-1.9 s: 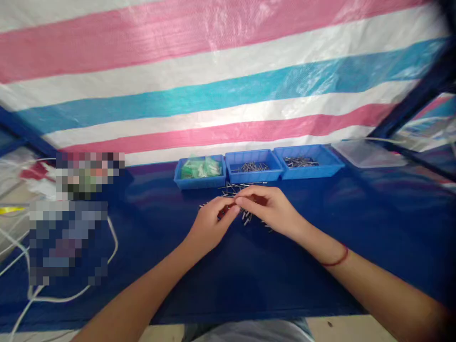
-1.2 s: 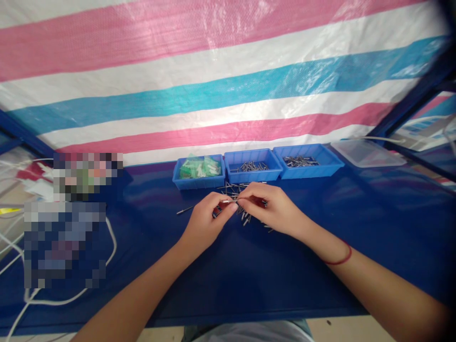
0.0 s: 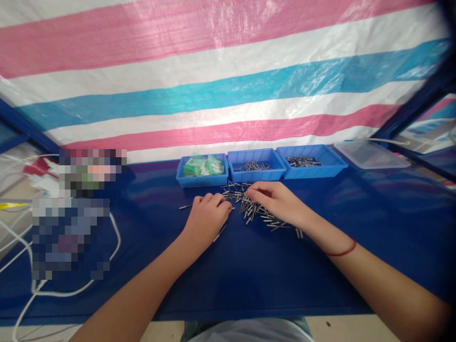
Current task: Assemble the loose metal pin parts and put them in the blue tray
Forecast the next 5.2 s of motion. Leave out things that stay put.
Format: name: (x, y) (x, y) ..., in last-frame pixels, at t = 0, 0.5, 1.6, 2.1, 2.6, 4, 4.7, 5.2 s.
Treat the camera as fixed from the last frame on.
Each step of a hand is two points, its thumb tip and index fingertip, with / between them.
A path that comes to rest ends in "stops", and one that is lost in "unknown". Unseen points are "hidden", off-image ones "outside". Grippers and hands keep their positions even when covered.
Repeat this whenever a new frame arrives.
metal pin with sleeve: hidden (237, 199) (240, 194) (294, 155) hidden hidden hidden hidden
metal pin with sleeve: hidden hidden hidden hidden hidden (236, 198) (266, 166) hidden
left hand: (231, 210)/(230, 210) (237, 206)/(238, 204) (236, 199)/(235, 198) (233, 213)/(231, 204) (233, 202)/(234, 204) (233, 198)/(235, 198) (239, 212)/(238, 195) (224, 223)/(221, 225)
right hand: (247, 193)/(246, 201) (241, 201)/(239, 204) (243, 197)/(246, 198) (296, 154)/(294, 152) (256, 186)/(252, 182) (238, 206)/(236, 209) (273, 168)/(271, 168) (282, 165)/(280, 154)

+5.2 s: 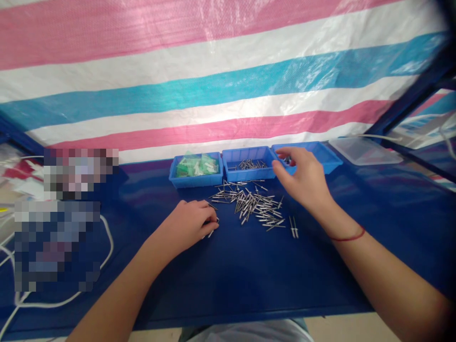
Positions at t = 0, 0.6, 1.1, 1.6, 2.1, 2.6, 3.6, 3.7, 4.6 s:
metal pin with sleeve: (213, 230) (225, 217) (229, 202) (234, 201) (226, 201) (300, 147) hidden hidden hidden
metal pin with sleeve: hidden hidden hidden hidden hidden hidden (230, 204) (231, 201) (296, 148)
left hand: (218, 225)/(215, 227) (226, 218)/(222, 222) (231, 205)/(231, 209) (236, 204)/(238, 206) (232, 206)/(228, 204) (213, 221)/(209, 217) (232, 208)/(227, 206) (233, 208)/(229, 203) (226, 205)/(227, 200)
right hand: (276, 164)/(274, 153) (242, 196)/(240, 201) (233, 206)/(231, 206) (236, 201)/(233, 203) (236, 203)/(230, 203) (297, 147)/(287, 153) (232, 202)/(232, 206) (233, 202)/(231, 204) (301, 150)/(299, 154)

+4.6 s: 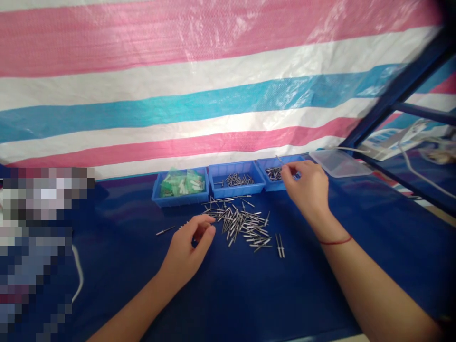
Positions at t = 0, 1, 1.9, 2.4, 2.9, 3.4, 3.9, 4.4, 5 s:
metal pin with sleeve: (165, 231) (169, 229) (217, 232) (229, 198) (308, 159) hidden hidden hidden hidden
left hand: (213, 231)/(215, 223) (166, 229)/(167, 232) (224, 239)/(224, 236) (213, 230)/(212, 223) (218, 239)/(222, 237) (230, 243)/(228, 239) (212, 224)/(215, 225) (222, 233)/(226, 228) (224, 233)/(223, 233)
right hand: (285, 168)/(283, 171) (232, 213)/(232, 219) (222, 232)/(219, 236) (240, 203)/(236, 209) (311, 162)/(313, 168) (252, 191)/(250, 193) (225, 224)/(221, 218) (224, 224)/(222, 227) (221, 229)/(217, 231)

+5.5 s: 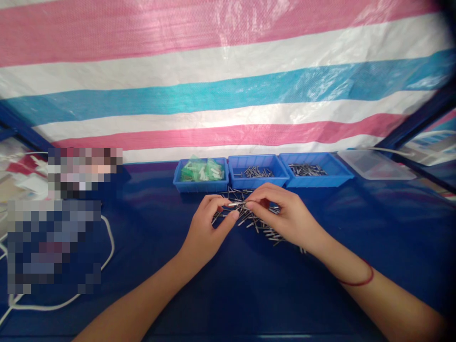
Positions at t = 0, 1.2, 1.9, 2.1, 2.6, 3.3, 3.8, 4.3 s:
metal pin with sleeve: hidden hidden (239, 208) (238, 208) (308, 150) hidden hidden hidden
left hand: (234, 213)/(234, 209) (230, 212)/(231, 215) (239, 214)/(242, 210) (238, 213)/(240, 212) (221, 208)/(223, 201) (210, 212)/(211, 211) (219, 206)/(218, 210) (234, 213)/(232, 213)
right hand: (251, 203)/(249, 207) (260, 197)/(255, 195) (247, 208)/(243, 208) (248, 209)/(244, 210) (316, 160)/(314, 163) (325, 159)/(325, 162) (255, 197)/(251, 197) (245, 205)/(243, 206)

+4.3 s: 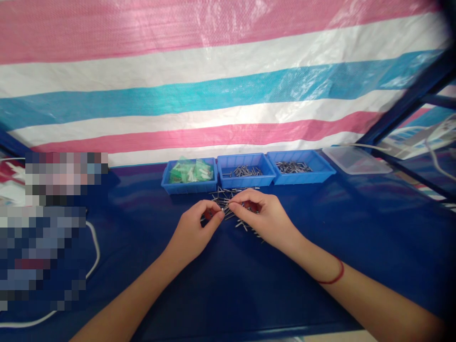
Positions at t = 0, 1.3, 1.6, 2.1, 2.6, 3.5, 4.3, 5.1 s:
metal pin with sleeve: hidden hidden (206, 221) (222, 206) (224, 207) (307, 155) hidden hidden
left hand: (222, 214)/(221, 214) (202, 225)/(201, 212) (200, 221)/(199, 224) (218, 210)/(218, 211) (223, 214)/(224, 209) (203, 220)/(199, 213) (209, 212)/(214, 212) (231, 221)/(233, 221)

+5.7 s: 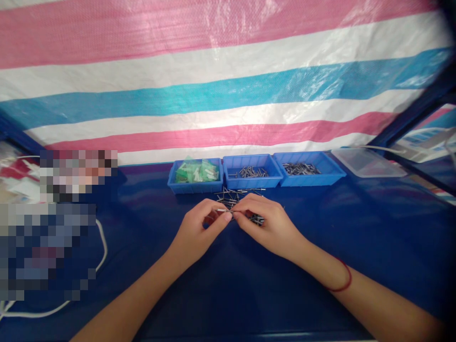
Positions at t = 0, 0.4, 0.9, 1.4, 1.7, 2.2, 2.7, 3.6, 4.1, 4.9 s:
metal pin with sleeve: (227, 211) (282, 158) hidden hidden hidden hidden hidden hidden hidden hidden
metal pin with sleeve: hidden hidden hidden hidden hidden hidden hidden (243, 208) (241, 211) (277, 162)
pile of loose metal pins: (244, 209) (244, 209) (244, 209) (251, 213) (252, 213) (252, 216) (253, 223) stops
left hand: (229, 216)/(229, 215) (219, 216)/(222, 208) (229, 227)/(223, 199) (247, 230)/(238, 201) (249, 228)/(243, 205) (254, 234)/(250, 208) (246, 224)/(249, 207) (245, 217)/(245, 214) (247, 218)/(247, 215) (239, 215)/(241, 211)
right hand: (238, 214)/(233, 220) (289, 167)/(285, 170) (286, 172)/(286, 168) (260, 258)/(258, 206) (251, 238)/(251, 198) (254, 221)/(254, 200) (254, 212)/(251, 213) (248, 209)/(244, 208) (248, 215)/(239, 213) (287, 171)/(282, 172)

